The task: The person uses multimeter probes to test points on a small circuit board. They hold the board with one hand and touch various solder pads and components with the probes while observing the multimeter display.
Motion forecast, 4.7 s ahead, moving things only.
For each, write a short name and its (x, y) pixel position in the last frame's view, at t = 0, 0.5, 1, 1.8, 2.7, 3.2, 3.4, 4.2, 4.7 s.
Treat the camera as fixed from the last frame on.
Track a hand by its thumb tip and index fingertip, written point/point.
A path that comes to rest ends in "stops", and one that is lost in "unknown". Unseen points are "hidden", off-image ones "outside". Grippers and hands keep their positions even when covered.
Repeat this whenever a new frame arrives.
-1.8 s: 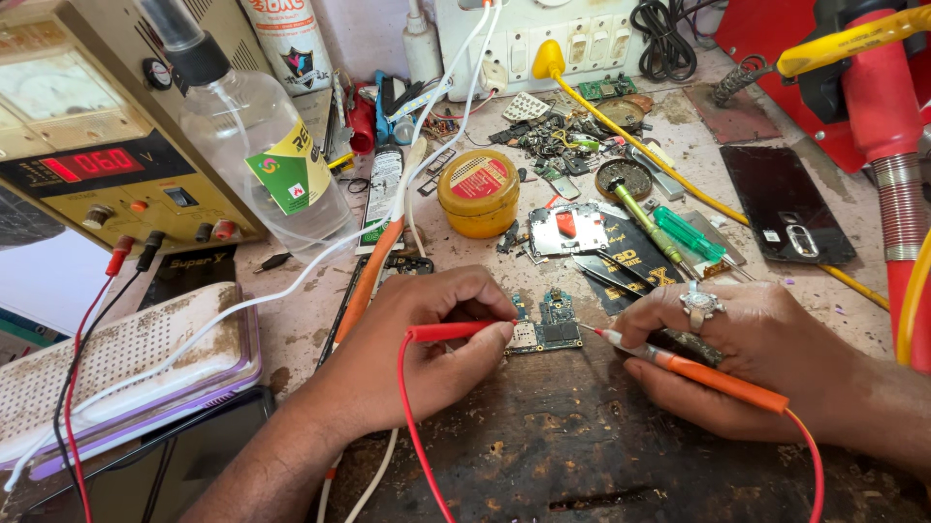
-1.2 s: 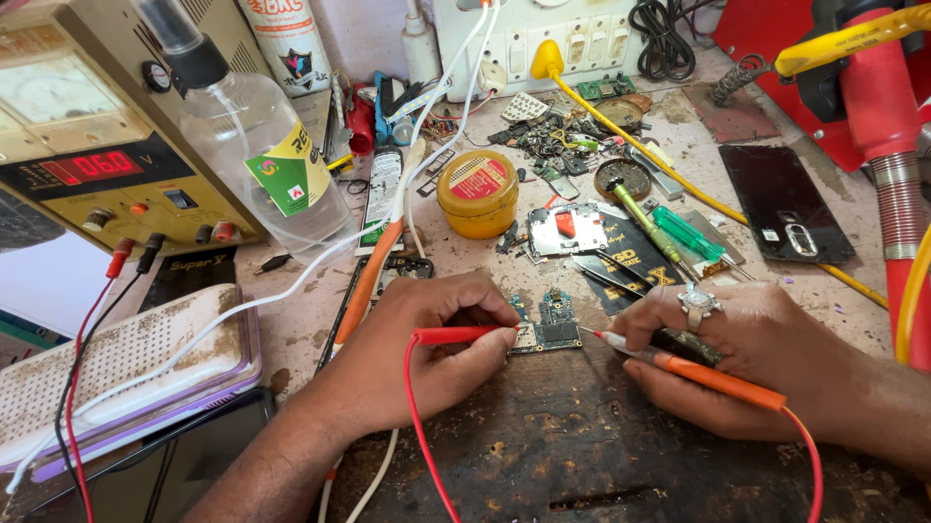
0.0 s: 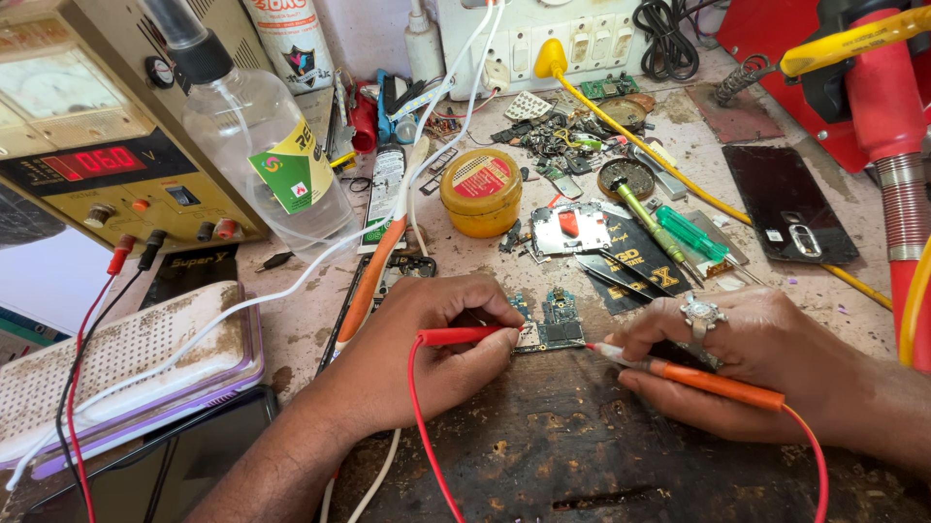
orange test probe with LED tip: (691, 376) (690, 375) (690, 375) (690, 377) (701, 373) (701, 373) (701, 373) (698, 368) (686, 339)
right hand: (638, 390)/(634, 355) (638, 387)/(627, 355) (641, 389)/(633, 358) (635, 392)/(632, 356) (643, 383)/(650, 354) (645, 384)/(652, 357) (644, 383)/(654, 356) (640, 376)/(645, 347) (640, 347)/(651, 316)

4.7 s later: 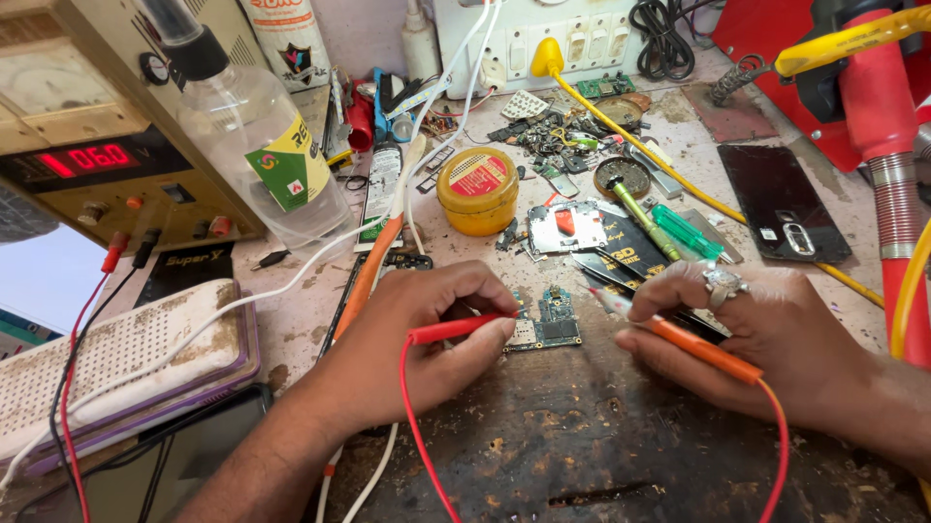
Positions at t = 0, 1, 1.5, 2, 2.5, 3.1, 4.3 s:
right hand: (635, 345)/(647, 315) (651, 358)/(651, 329) (653, 348)/(647, 316) (655, 344)/(645, 311) (649, 349)/(641, 316) (651, 353)/(642, 320) (657, 347)/(656, 318)

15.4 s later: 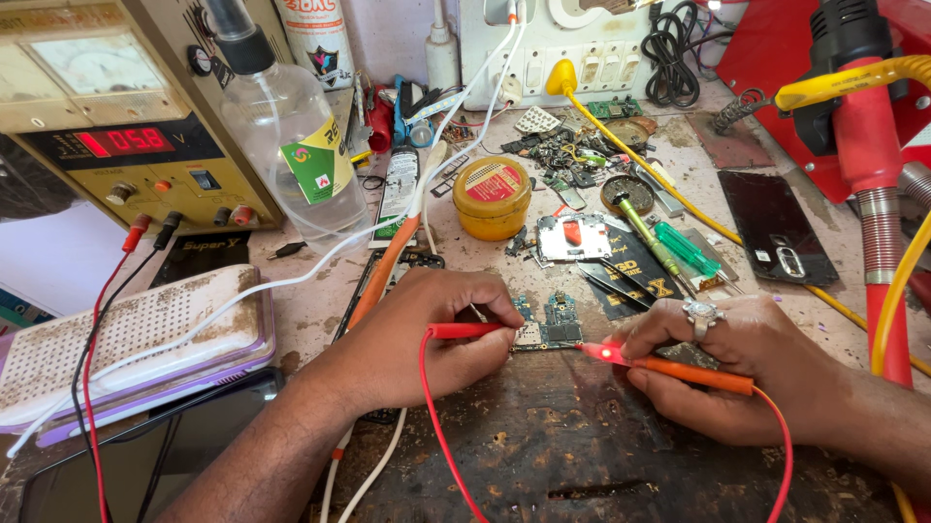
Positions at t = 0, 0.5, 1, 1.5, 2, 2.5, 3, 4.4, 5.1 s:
red test probe: (471, 330) (472, 331) (472, 331) (471, 331) (471, 330) (471, 330) (473, 330) (462, 311) (466, 319)
orange test probe with LED tip: (669, 368) (679, 369) (688, 369) (688, 368) (688, 369) (688, 367) (686, 367) (636, 289) (670, 347)
right hand: (645, 383)/(637, 362) (653, 383)/(649, 364) (657, 381)/(657, 362) (656, 381)/(656, 363) (656, 380)/(656, 366) (657, 378)/(657, 363) (655, 379)/(653, 360) (601, 318)/(595, 287) (614, 358)/(612, 334)

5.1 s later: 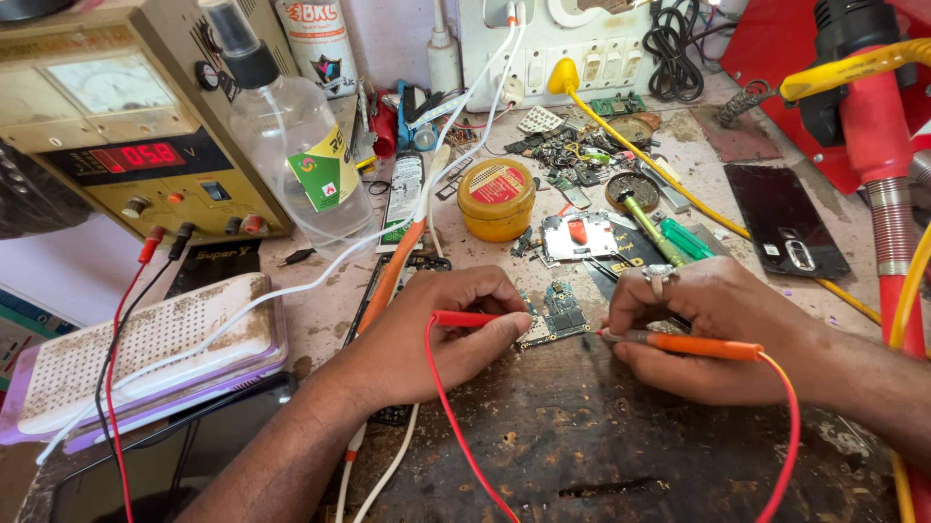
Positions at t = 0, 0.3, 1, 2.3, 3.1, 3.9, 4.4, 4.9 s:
red test probe: (474, 320) (476, 320) (472, 320) (467, 317) (460, 314) (465, 318) (464, 319) (452, 310)
left hand: (522, 327)/(514, 326) (524, 329)/(515, 325) (520, 326)/(518, 322) (515, 324)/(506, 326) (508, 325)/(498, 334) (509, 327)/(493, 336) (510, 329)/(495, 334) (502, 321)/(490, 333)
right hand: (624, 355)/(622, 331) (625, 356)/(611, 324) (627, 350)/(618, 328) (629, 355)/(621, 333) (622, 359)/(617, 335) (608, 365)/(601, 337) stops

